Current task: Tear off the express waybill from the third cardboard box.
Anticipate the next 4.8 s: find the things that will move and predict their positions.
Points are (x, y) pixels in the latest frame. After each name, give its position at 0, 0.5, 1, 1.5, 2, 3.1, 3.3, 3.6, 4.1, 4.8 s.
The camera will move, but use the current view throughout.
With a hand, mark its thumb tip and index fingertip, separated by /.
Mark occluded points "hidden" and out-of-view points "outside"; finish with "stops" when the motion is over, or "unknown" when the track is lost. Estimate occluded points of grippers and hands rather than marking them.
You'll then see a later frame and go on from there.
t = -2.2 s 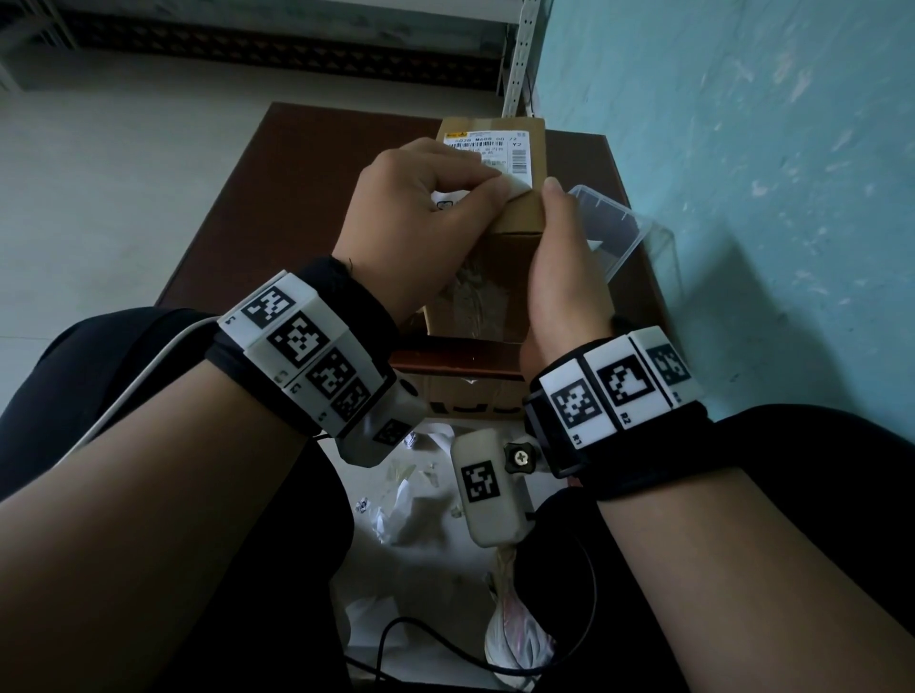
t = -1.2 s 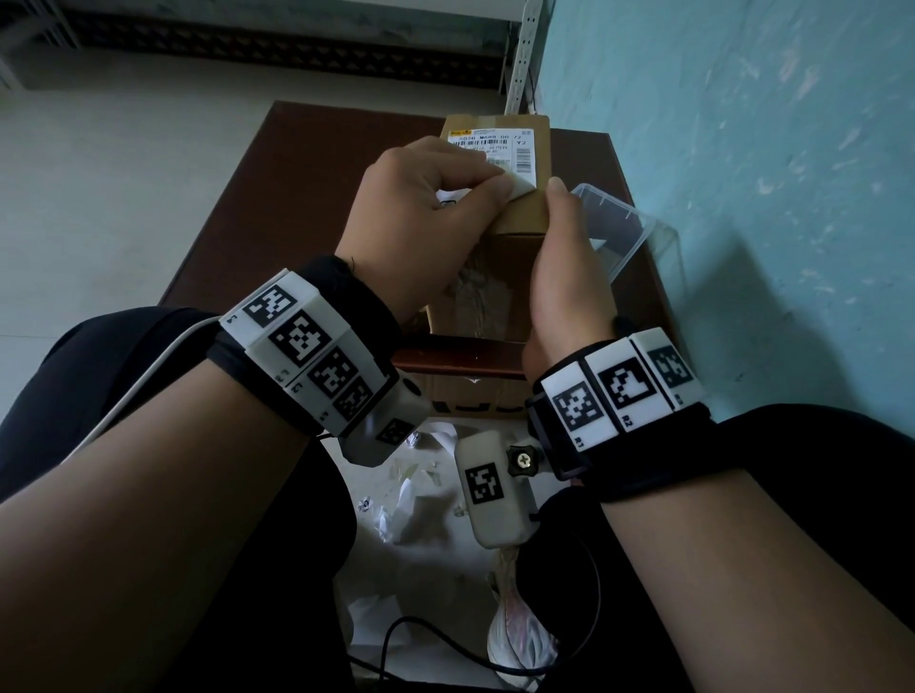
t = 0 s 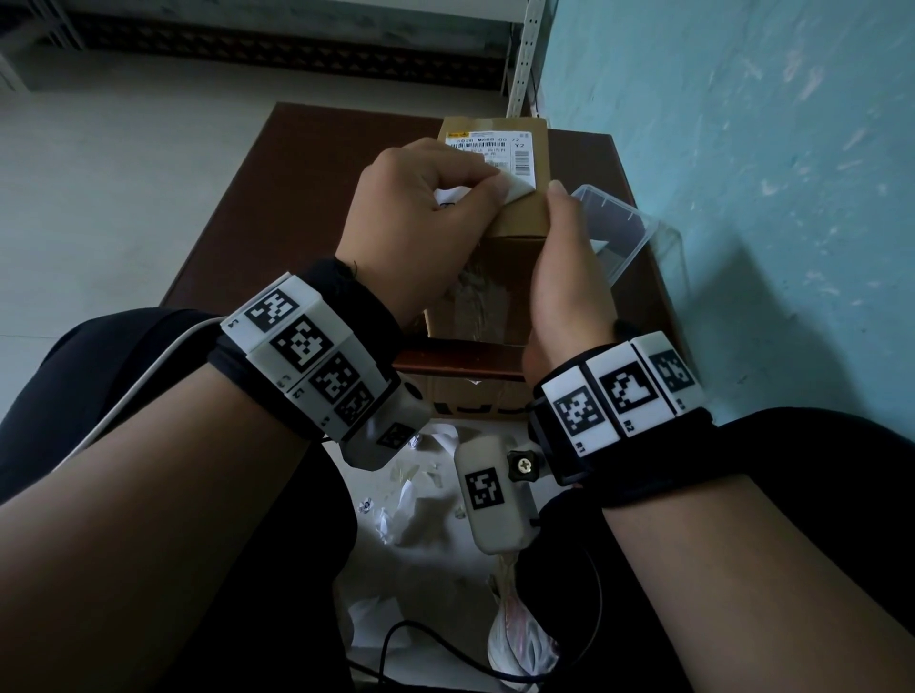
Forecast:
left hand: (504, 168)/(514, 149) (504, 167)/(507, 163) (494, 163)/(494, 160) (491, 162)/(492, 158) (487, 161)/(488, 154) (481, 161)/(479, 155) (482, 162)/(483, 158) stops
right hand: (551, 179)/(504, 201) (542, 173)/(501, 199) (549, 178)/(508, 202) (551, 181)/(504, 201) (547, 185)/(502, 206) (542, 184)/(494, 211) (542, 187)/(489, 209) (540, 186)/(497, 214) (541, 183)/(502, 204) (537, 197)/(501, 218)

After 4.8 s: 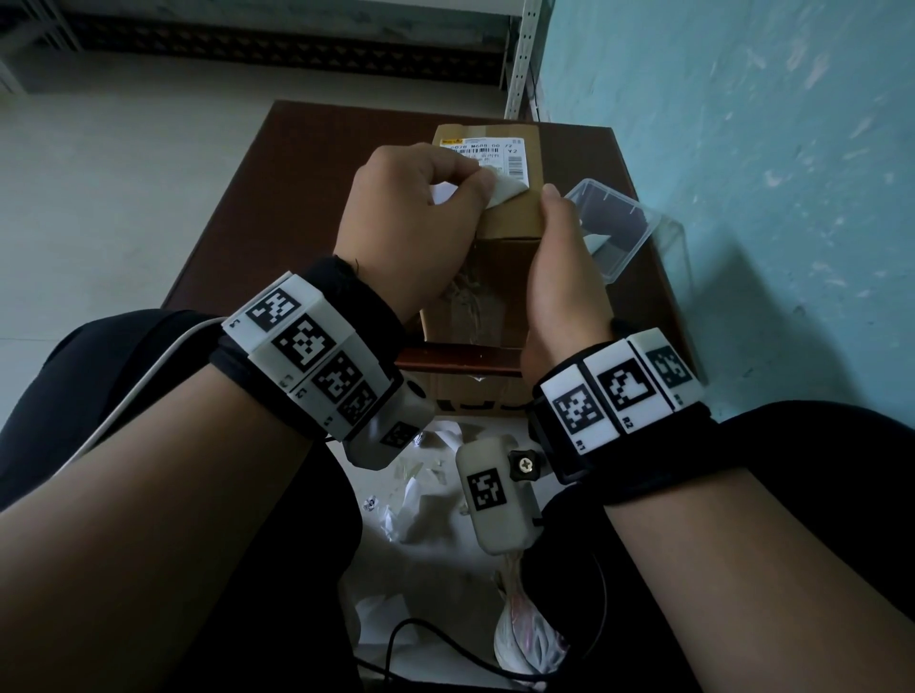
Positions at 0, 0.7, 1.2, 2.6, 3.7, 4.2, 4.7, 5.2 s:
left hand: (484, 155)/(487, 159) (477, 158)/(482, 162) (472, 158)/(477, 153) (472, 160)/(480, 169) (469, 159)/(476, 176) stops
right hand: (539, 192)/(503, 214) (541, 179)/(501, 206) (542, 180)/(499, 203) (538, 184)/(496, 199) (541, 173)/(503, 188) (530, 170)/(501, 199) (538, 172)/(497, 201) (532, 201)/(507, 227)

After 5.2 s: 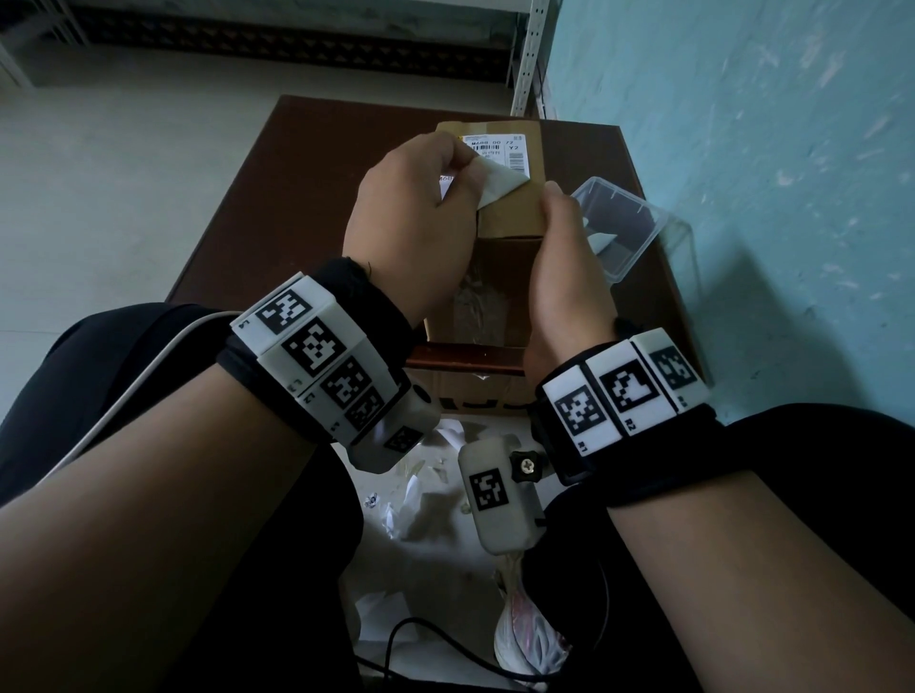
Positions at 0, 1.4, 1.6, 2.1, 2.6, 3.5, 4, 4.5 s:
left hand: (471, 157)/(481, 173) (469, 152)/(475, 174) (466, 150)/(472, 173) (464, 148)/(470, 171) (464, 146)/(472, 172) stops
right hand: (540, 198)/(514, 224) (550, 164)/(507, 189) (533, 168)/(501, 202) (542, 164)/(495, 193) (551, 177)/(514, 198) (552, 178)/(513, 205) (550, 158)/(510, 197) (552, 175)/(512, 196)

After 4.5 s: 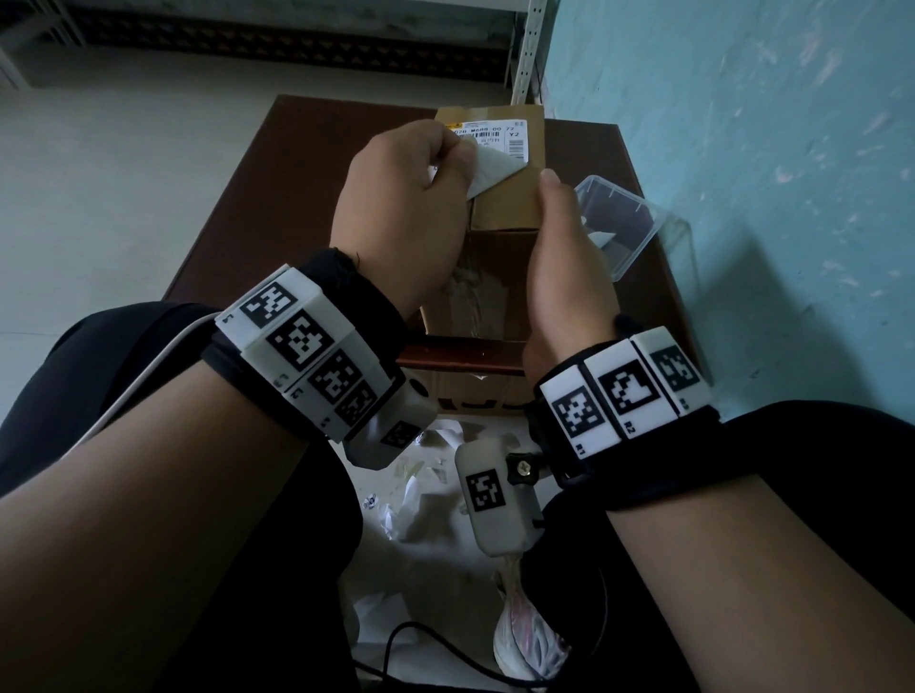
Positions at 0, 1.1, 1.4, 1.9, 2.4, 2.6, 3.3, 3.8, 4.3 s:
left hand: (462, 136)/(466, 176) (458, 136)/(462, 169) (458, 134)/(461, 172) (450, 138)/(456, 176) (446, 147)/(457, 169) (451, 135)/(459, 164) (448, 135)/(456, 165) stops

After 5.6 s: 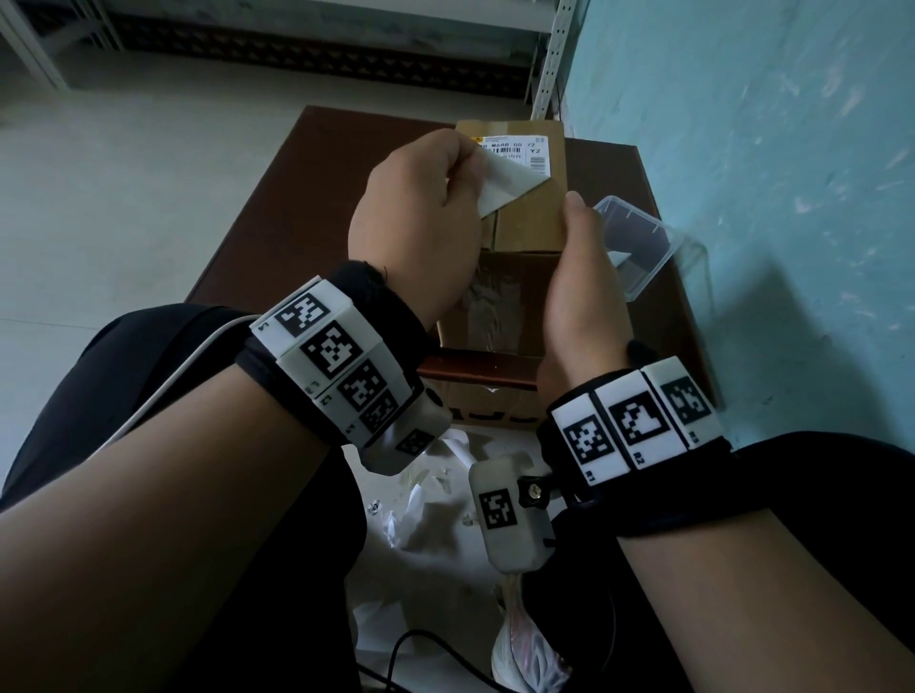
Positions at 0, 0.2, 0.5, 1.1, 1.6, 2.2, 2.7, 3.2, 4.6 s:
brown cardboard box: (505, 236) (502, 232) (508, 245) (527, 276) (515, 256) (520, 261) (528, 259) (534, 266) (493, 286)
white express waybill: (502, 169) (498, 164) (506, 181) (524, 212) (510, 198) (517, 204) (527, 203) (532, 216) (487, 238)
left hand: (471, 149)/(483, 176) (468, 146)/(480, 173) (470, 169)/(485, 194) (482, 215)/(497, 221) (467, 195)/(479, 213) (477, 199)/(489, 212) (487, 197)/(500, 207) (494, 206)/(501, 215) (441, 237)/(452, 244)
right hand: (572, 193)/(529, 212) (567, 184)/(522, 210) (564, 216)/(512, 251) (571, 275)/(564, 265) (531, 246)/(555, 249) (528, 249)/(559, 252) (534, 247)/(564, 252) (539, 253)/(573, 252) (491, 281)/(530, 270)

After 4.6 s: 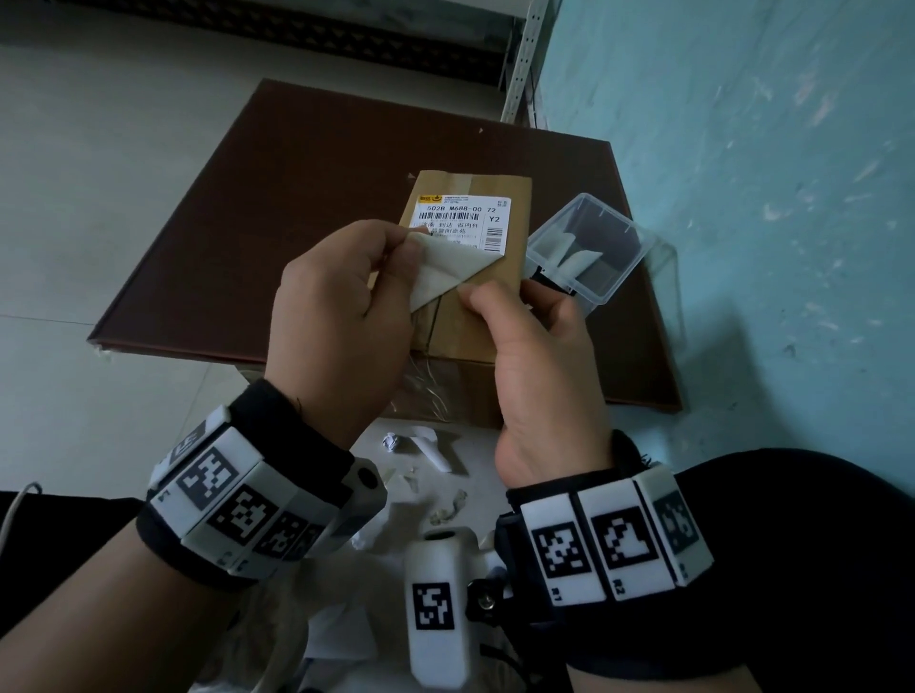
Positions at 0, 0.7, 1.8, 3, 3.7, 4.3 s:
brown cardboard box: (460, 293) (455, 296) (441, 295) (433, 296) stops
white express waybill: (455, 242) (447, 246) (431, 245) (422, 245) stops
left hand: (403, 240)/(416, 246) (400, 245)/(415, 248) (380, 240)/(396, 250) (370, 237)/(385, 250) stops
right hand: (458, 289)/(500, 276) (456, 286)/(499, 278) (441, 285)/(486, 276) (435, 284)/(481, 276) (436, 287)/(479, 278) (431, 288)/(473, 278)

